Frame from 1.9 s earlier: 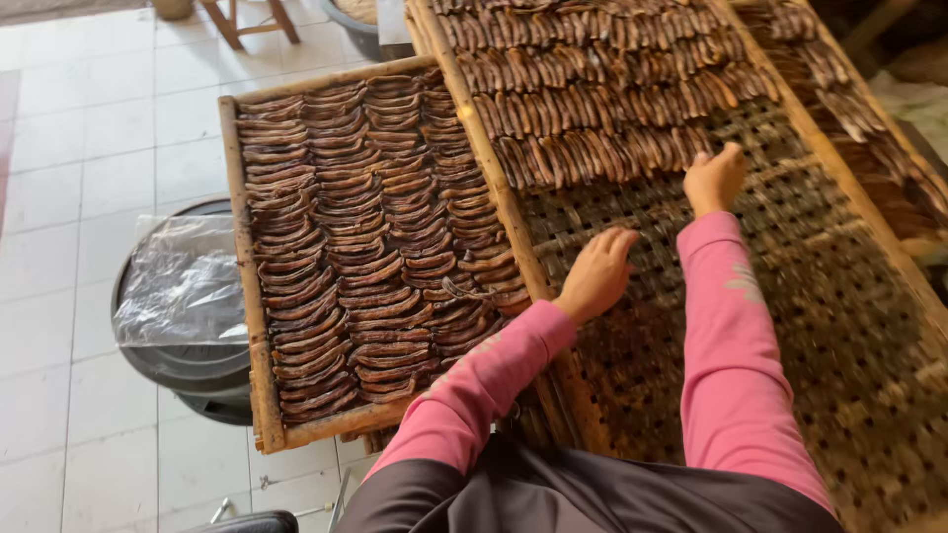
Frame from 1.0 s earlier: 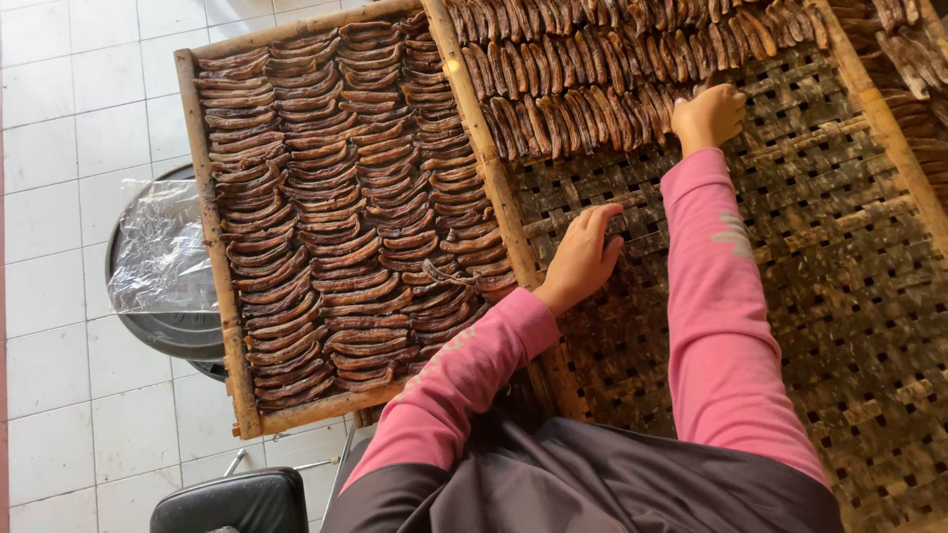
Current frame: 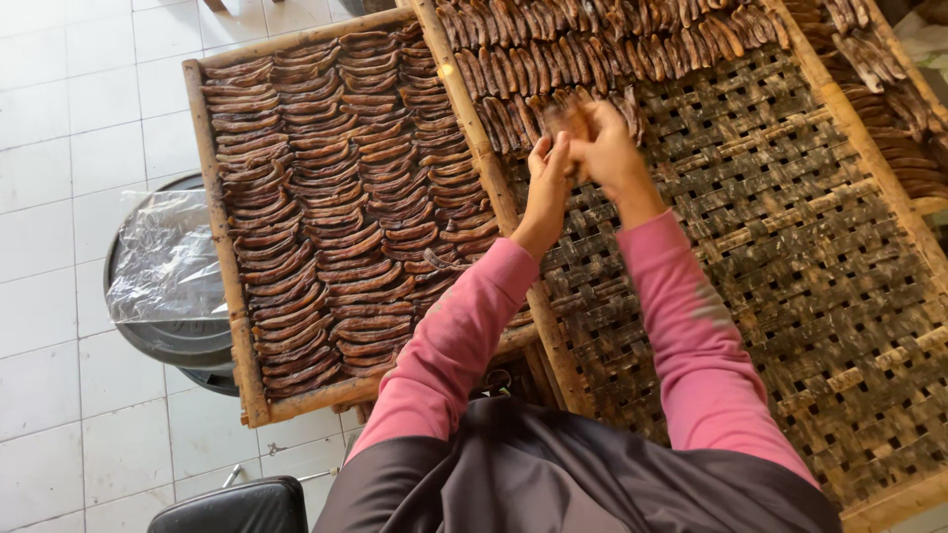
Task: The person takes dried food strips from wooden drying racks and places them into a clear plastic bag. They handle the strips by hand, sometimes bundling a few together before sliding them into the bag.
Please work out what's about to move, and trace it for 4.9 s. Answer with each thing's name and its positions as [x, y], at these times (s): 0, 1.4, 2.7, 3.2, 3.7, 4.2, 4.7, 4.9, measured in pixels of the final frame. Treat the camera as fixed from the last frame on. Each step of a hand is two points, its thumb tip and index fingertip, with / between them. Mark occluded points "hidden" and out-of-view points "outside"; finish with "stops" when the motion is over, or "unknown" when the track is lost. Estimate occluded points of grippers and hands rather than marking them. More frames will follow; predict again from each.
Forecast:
bunch of brown dried strips: [564, 121] outside outside outside outside outside outside outside
left hand: [561, 140]/[549, 139] outside outside outside outside outside outside outside
right hand: [570, 149]/[572, 123] outside outside outside outside outside outside outside

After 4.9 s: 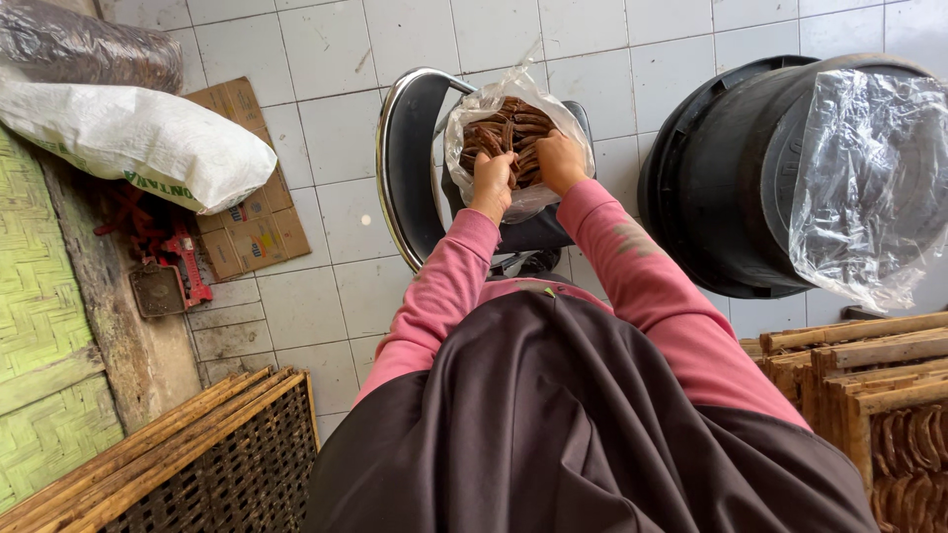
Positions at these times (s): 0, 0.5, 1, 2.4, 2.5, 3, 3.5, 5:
bunch of brown dried strips: [486, 142] [476, 149] [479, 145] [480, 147] [476, 146] [461, 147] [466, 146] hidden
left hand: [512, 149]/[504, 148] [499, 150]/[492, 155] [501, 150]/[494, 152] [501, 145]/[498, 141] [496, 145]/[492, 142] [457, 144]/[470, 136] [487, 145]/[469, 141] [805, 333]/[817, 316]
right hand: [546, 162]/[541, 155] [530, 134]/[531, 130] [509, 193]/[511, 181] [528, 163]/[523, 161] [531, 140]/[516, 125] [514, 153]/[510, 153] [506, 144]/[502, 138] [779, 436]/[783, 427]

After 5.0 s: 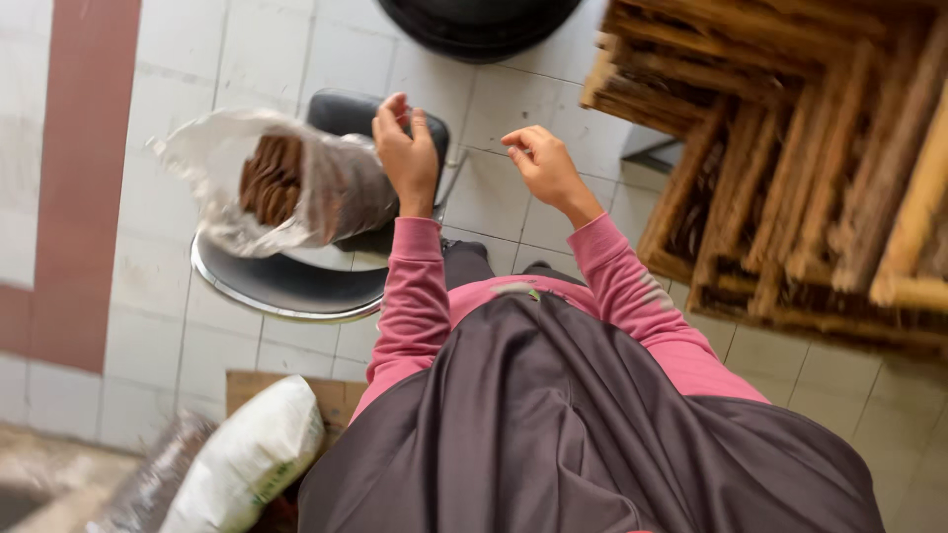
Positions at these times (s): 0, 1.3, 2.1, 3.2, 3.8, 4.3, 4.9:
left hand: [417, 111]/[403, 98] outside outside outside outside outside outside
right hand: [511, 149]/[506, 142] outside outside outside outside outside outside

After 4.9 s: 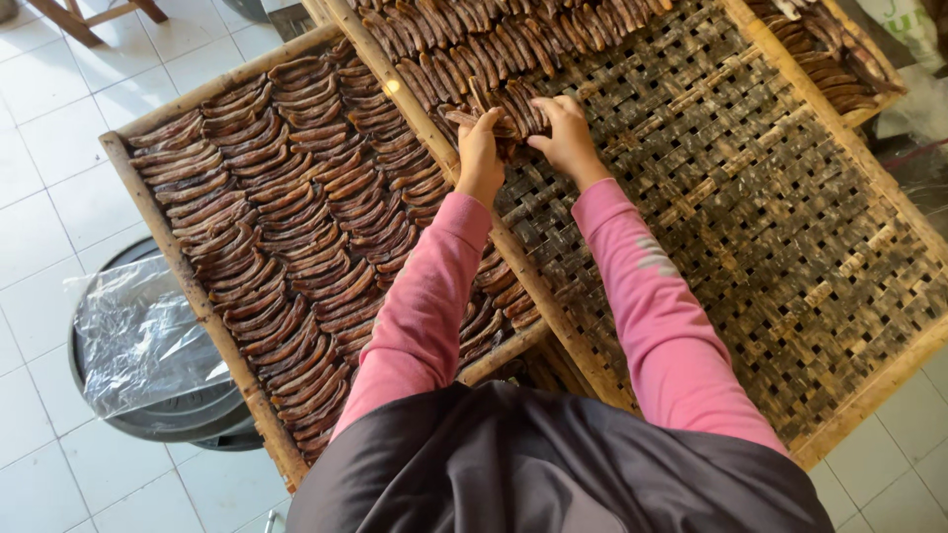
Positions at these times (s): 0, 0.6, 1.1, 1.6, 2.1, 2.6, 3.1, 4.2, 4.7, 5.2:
bunch of brown dried strips: [496, 120] [508, 132] [512, 132] [490, 131] [483, 138] [499, 141] [506, 187] [470, 204] [458, 204] [393, 244]
left hand: [492, 109]/[493, 111] [522, 132]/[525, 136] [502, 124]/[521, 123] [479, 127]/[480, 127] [486, 133]/[488, 136] [502, 124]/[513, 139] [515, 185]/[523, 198] [484, 204]/[481, 202] [461, 202]/[463, 198] [416, 262]/[403, 241]
right hand: [534, 141]/[537, 104] [552, 118]/[543, 108] [544, 122]/[542, 113] [535, 141]/[540, 114] [523, 131]/[515, 120] [521, 151]/[513, 144] [530, 217]/[527, 203] [503, 170]/[497, 148] [492, 194]/[487, 187] [416, 239]/[409, 216]

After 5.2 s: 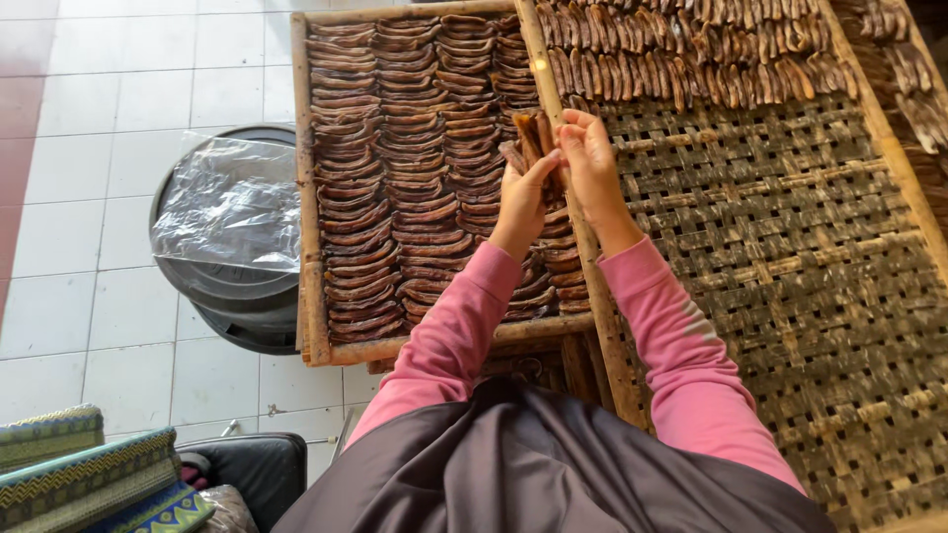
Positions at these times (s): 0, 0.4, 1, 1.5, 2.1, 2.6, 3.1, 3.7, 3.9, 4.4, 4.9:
bunch of brown dried strips: [532, 145] [490, 161] [530, 178] [618, 294] outside outside outside outside outside outside outside
left hand: [553, 156]/[547, 139] [506, 166]/[499, 155] [547, 191]/[545, 174] [627, 316]/[633, 289] outside outside outside outside outside outside outside
right hand: [567, 128]/[564, 116] [520, 155]/[519, 131] [553, 184]/[550, 161] [637, 331]/[642, 304] outside outside outside outside outside outside outside

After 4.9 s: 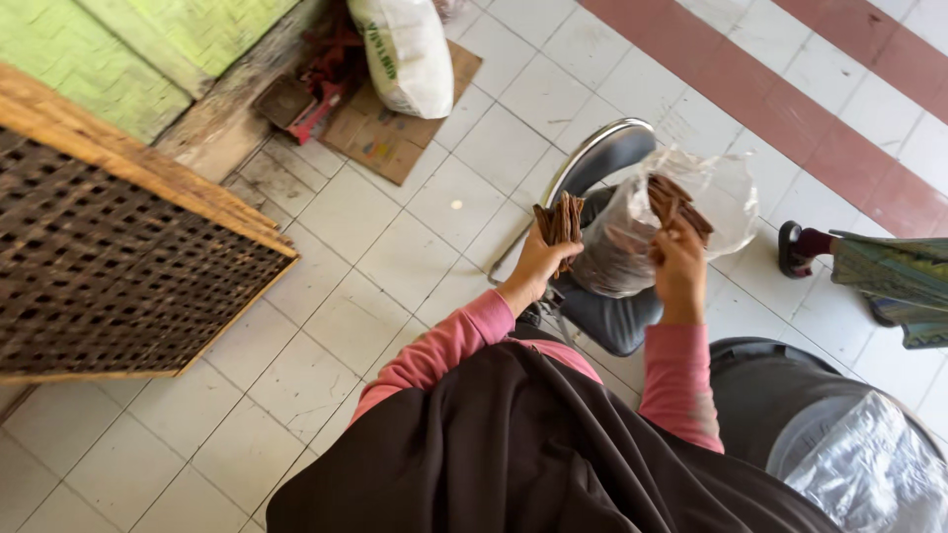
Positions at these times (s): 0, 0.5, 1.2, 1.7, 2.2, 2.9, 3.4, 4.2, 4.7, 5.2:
bunch of brown dried strips: [560, 227] [582, 205] [593, 192] [624, 183] [639, 179] [652, 180] [641, 163] [649, 156] [672, 161] [664, 151]
left hand: [578, 245]/[570, 223] [603, 222]/[594, 202] [612, 207]/[600, 187] [644, 202]/[631, 179] [664, 206]/[645, 173] [668, 202]/[656, 170] [668, 186]/[647, 160] [661, 174]/[649, 151] [695, 186]/[678, 151] [680, 169]/[668, 145]
right hand: [661, 230]/[660, 214] [618, 216]/[618, 208] [601, 245]/[599, 243] [629, 230]/[627, 223] [709, 196]/[710, 190] [706, 194]/[700, 188] [686, 184]/[687, 171] [622, 214]/[624, 203] [708, 180]/[700, 175] [666, 192]/[662, 189]

